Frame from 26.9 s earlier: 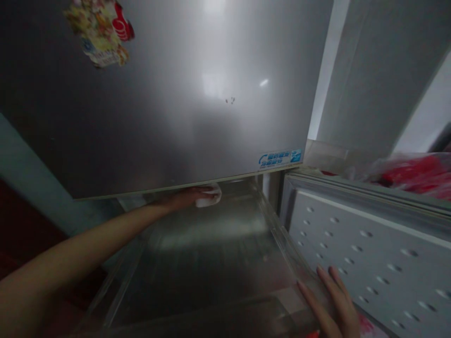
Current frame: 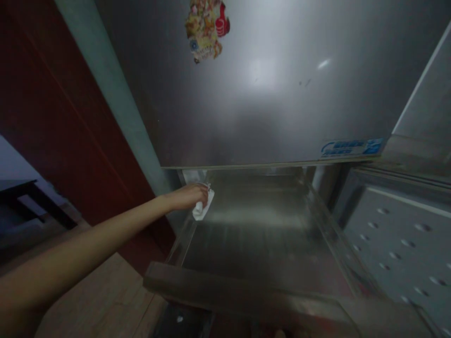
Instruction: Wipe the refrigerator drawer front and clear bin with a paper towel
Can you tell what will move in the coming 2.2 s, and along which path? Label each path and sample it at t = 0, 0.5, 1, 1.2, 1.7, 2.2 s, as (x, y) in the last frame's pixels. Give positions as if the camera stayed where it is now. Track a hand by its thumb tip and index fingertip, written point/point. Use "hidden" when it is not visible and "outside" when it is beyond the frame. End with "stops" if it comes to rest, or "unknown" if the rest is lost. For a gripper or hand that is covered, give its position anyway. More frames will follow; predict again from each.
white paper towel: (203, 204) (210, 185) (190, 231) (183, 244) (194, 226) (209, 186)
left hand: (205, 205)/(202, 213) (211, 184)/(211, 188) (186, 233)/(185, 251) (183, 250)/(174, 272) (190, 227)/(187, 238) (210, 187)/(212, 191)

